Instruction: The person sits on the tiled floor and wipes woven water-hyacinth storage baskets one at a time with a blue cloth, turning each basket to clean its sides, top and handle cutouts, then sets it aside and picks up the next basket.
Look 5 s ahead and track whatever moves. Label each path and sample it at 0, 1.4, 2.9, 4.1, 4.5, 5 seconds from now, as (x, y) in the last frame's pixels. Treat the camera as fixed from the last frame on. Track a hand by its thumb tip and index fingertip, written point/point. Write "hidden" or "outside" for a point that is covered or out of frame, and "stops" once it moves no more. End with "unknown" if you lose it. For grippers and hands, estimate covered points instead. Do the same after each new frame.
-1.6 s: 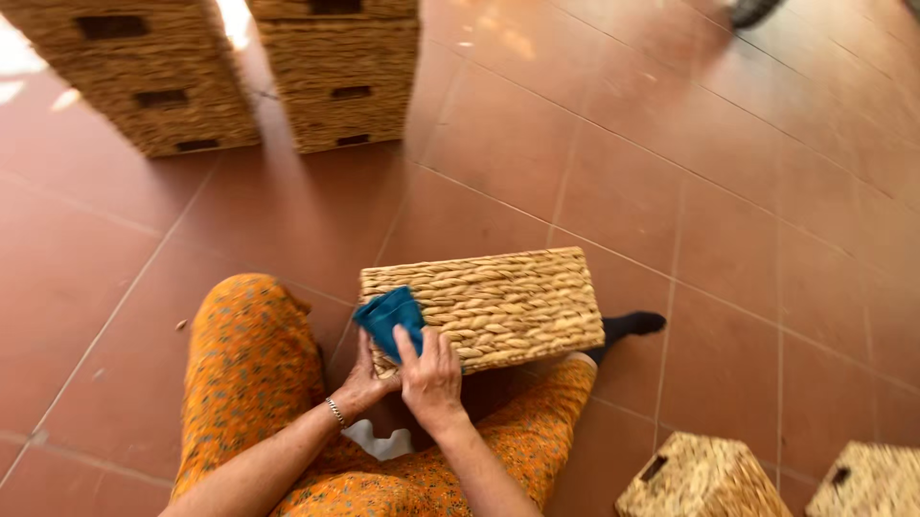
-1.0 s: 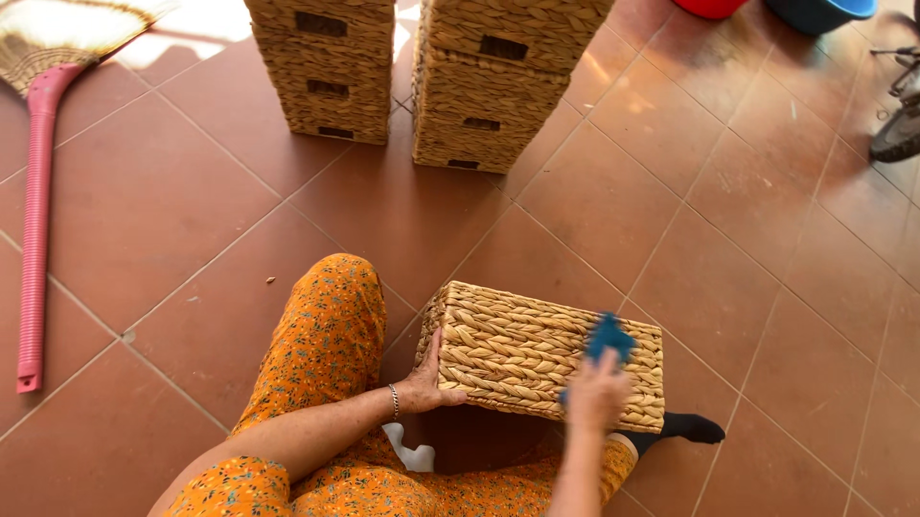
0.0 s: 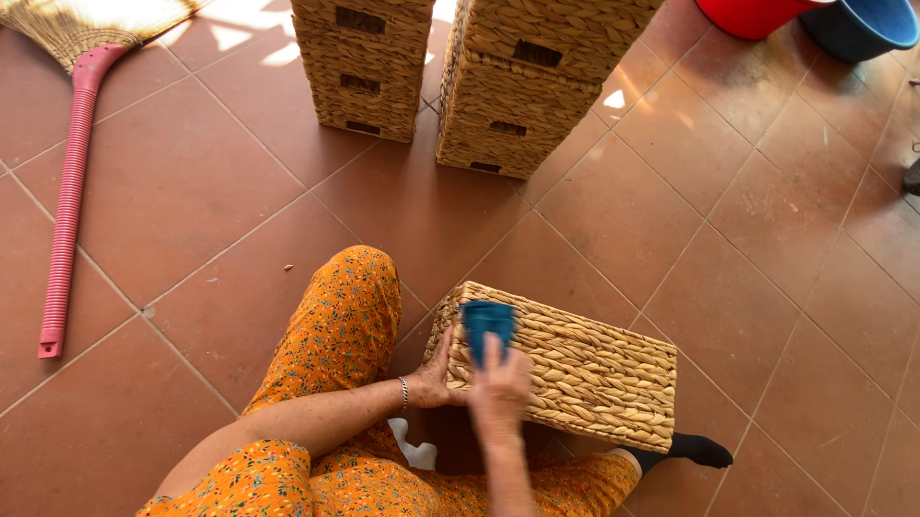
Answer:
woven water-hyacinth basket: (558, 368) (553, 356) (559, 360) (570, 392) stops
blue cloth: (487, 327) (658, 375) (649, 383) (478, 373) (636, 419) (664, 443)
left hand: (478, 403)/(450, 318) (478, 401)/(454, 318) (478, 402)/(456, 317) (430, 408)/(422, 337) (430, 415)/(422, 340) (421, 400)/(420, 342)
right hand: (478, 365)/(492, 340) (635, 390)/(665, 382) (634, 408)/(660, 392) (483, 411)/(485, 395) (620, 442)/(644, 433) (666, 453)/(672, 442)

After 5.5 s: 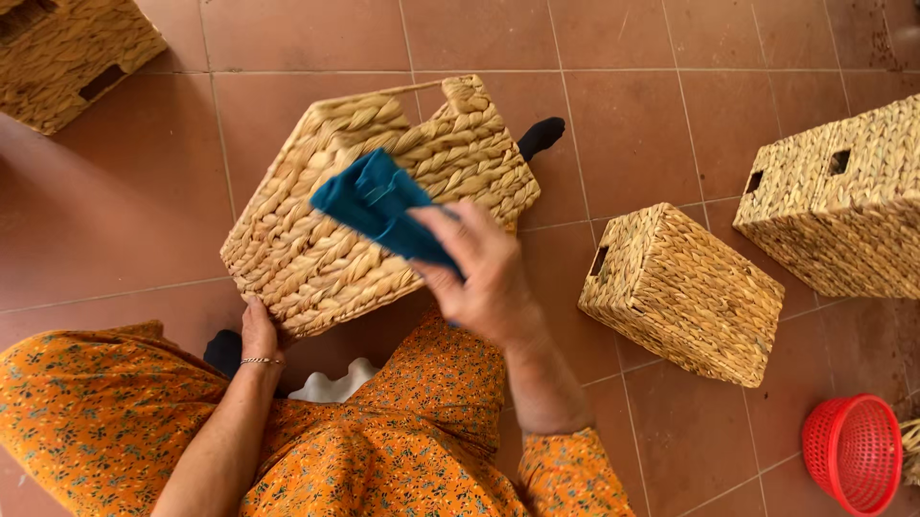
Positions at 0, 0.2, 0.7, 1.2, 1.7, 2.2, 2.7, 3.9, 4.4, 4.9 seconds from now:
woven water-hyacinth basket: (377, 208) (372, 210) (316, 276) (374, 245) (350, 228) (365, 228) (348, 200) hidden hidden (340, 187)
blue cloth: (377, 205) (326, 260) (415, 157) (298, 300) (410, 164) (427, 78) (291, 249) (299, 151) (401, 102) (259, 263)
left hand: (253, 284)/(266, 283) (178, 246)/(180, 223) (250, 215)/(260, 210) (269, 214)/(284, 202) (314, 207)/(312, 189) (283, 204)/(285, 222) (247, 179)/(252, 189) unknown
right hand: (412, 258)/(420, 209) (359, 311)/(360, 260) (427, 195)/(436, 161) (365, 337)/(341, 311) (415, 216)/(418, 193) (431, 116)/(449, 83) (329, 279)/(309, 254) (302, 185)/(293, 168) (387, 125)/(401, 90) (294, 300)/(280, 283)

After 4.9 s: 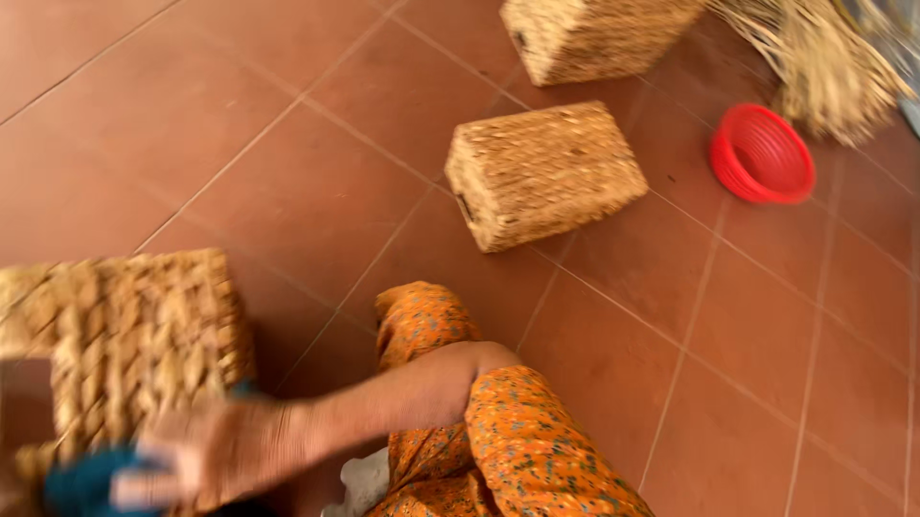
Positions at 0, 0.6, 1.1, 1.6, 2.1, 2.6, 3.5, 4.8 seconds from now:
woven water-hyacinth basket: (122, 359) (149, 341) (167, 364) (165, 362) (155, 343) (162, 355) (137, 326) (188, 360)
blue cloth: (98, 481) outside (82, 251) (94, 261) outside (156, 220) (127, 452) (190, 222)
left hand: (13, 421)/(36, 435) outside/(30, 408) outside/(68, 397) (52, 389)/(68, 396) (24, 385)/(68, 394) (129, 392)/(85, 398) outside/(25, 418) (70, 415)/(77, 408)
right hand: (173, 474)/(131, 479) (190, 496)/(132, 507) (136, 277)/(100, 253) (146, 253)/(103, 234) (200, 486)/(137, 513) (197, 248)/(169, 212) (210, 434)/(163, 429) (203, 220)/(187, 189)

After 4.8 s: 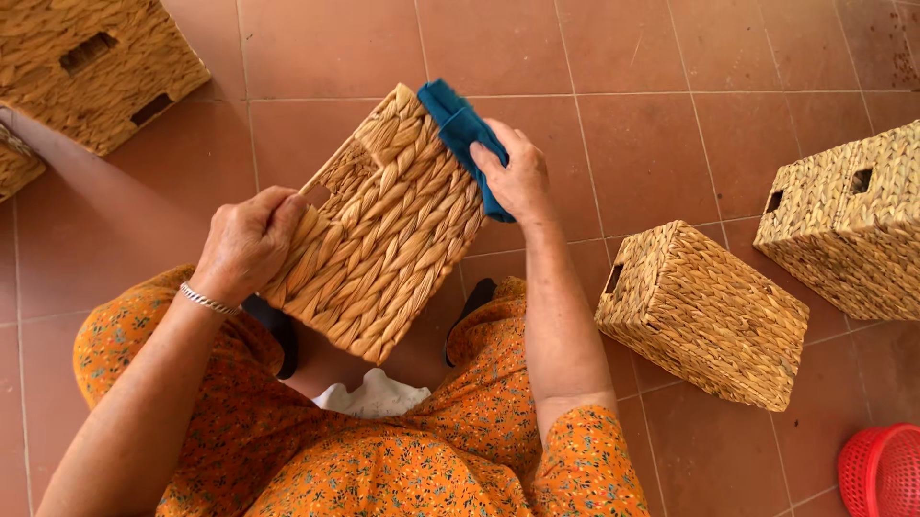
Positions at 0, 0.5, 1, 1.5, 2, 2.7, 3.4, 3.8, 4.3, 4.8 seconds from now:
woven water-hyacinth basket: (377, 230) (344, 301) (396, 226) (411, 220) (396, 216) (402, 210) (404, 213) (391, 232) (398, 215) (389, 232)
blue cloth: (463, 139) (436, 201) (459, 171) (354, 248) (313, 293) (321, 293) (323, 279) (444, 137) (332, 337) (410, 191)
left hand: (296, 200)/(297, 196) (371, 139)/(344, 171) (337, 172)/(351, 189) (298, 267)/(310, 271) (297, 246)/(301, 257) (301, 256)/(304, 268) (294, 256)/(302, 267) (297, 267)/(303, 274) (285, 269)/(293, 285) (290, 274)/(292, 289)
right hand: (474, 146)/(484, 117) (451, 213)/(442, 181) (469, 193)/(474, 158) (387, 247)/(366, 241) (343, 303)/(337, 299) (353, 312)/(338, 296) (364, 297)/(343, 288) (458, 160)/(453, 137) (374, 332)/(346, 328) (423, 216)/(421, 205)

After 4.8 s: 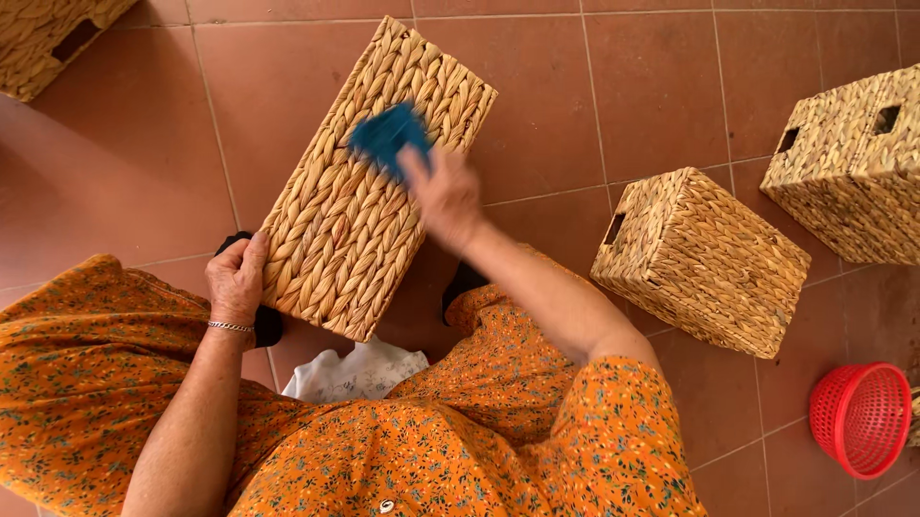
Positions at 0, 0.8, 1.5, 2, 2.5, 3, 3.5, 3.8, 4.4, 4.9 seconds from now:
woven water-hyacinth basket: (371, 184) (340, 189) (343, 194) (429, 158) (397, 143) (380, 176) (384, 188) (365, 198) (356, 201) (378, 177)
blue cloth: (391, 139) (345, 169) (492, 118) (610, 64) (453, 126) (480, 42) (317, 148) (455, 42) (424, 77) (255, 289)
left hand: (262, 237)/(267, 252) (230, 244)/(234, 262) (304, 136)/(298, 153) (319, 143)/(328, 170) (269, 102)/(282, 132) (256, 167)/(270, 191) (239, 161)/(247, 195) (236, 157)/(247, 188) (226, 171)/(226, 206) (220, 174)/(227, 186)
right hand: (407, 168)/(405, 155) (373, 204)/(364, 192) (492, 122)/(508, 103) (615, 77)/(626, 48) (472, 172)/(479, 119) (479, 72)/(494, 32) (378, 161)/(359, 135) (453, 94)/(466, 57) (450, 124)/(455, 86) (324, 327)/(286, 304)

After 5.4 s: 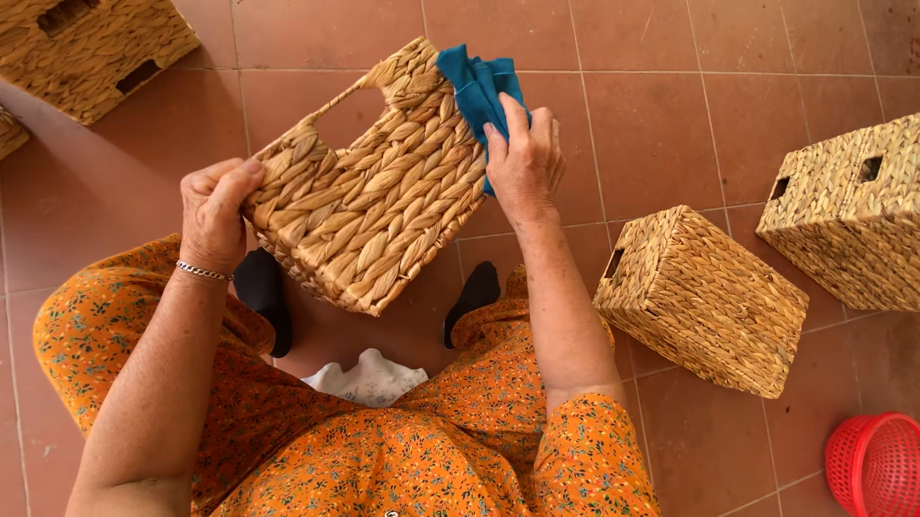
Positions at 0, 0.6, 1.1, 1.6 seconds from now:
woven water-hyacinth basket: (367, 187) (330, 164) (299, 156) (269, 168)
blue cloth: (479, 89) (470, 94) (415, 153) (400, 255)
left hand: (251, 168)/(254, 198) (192, 164)/(205, 176) (167, 204)/(187, 202) (97, 191)/(108, 163)
right hand: (490, 128)/(507, 97) (464, 131)/(492, 99) (401, 185)/(426, 155) (393, 241)/(414, 233)

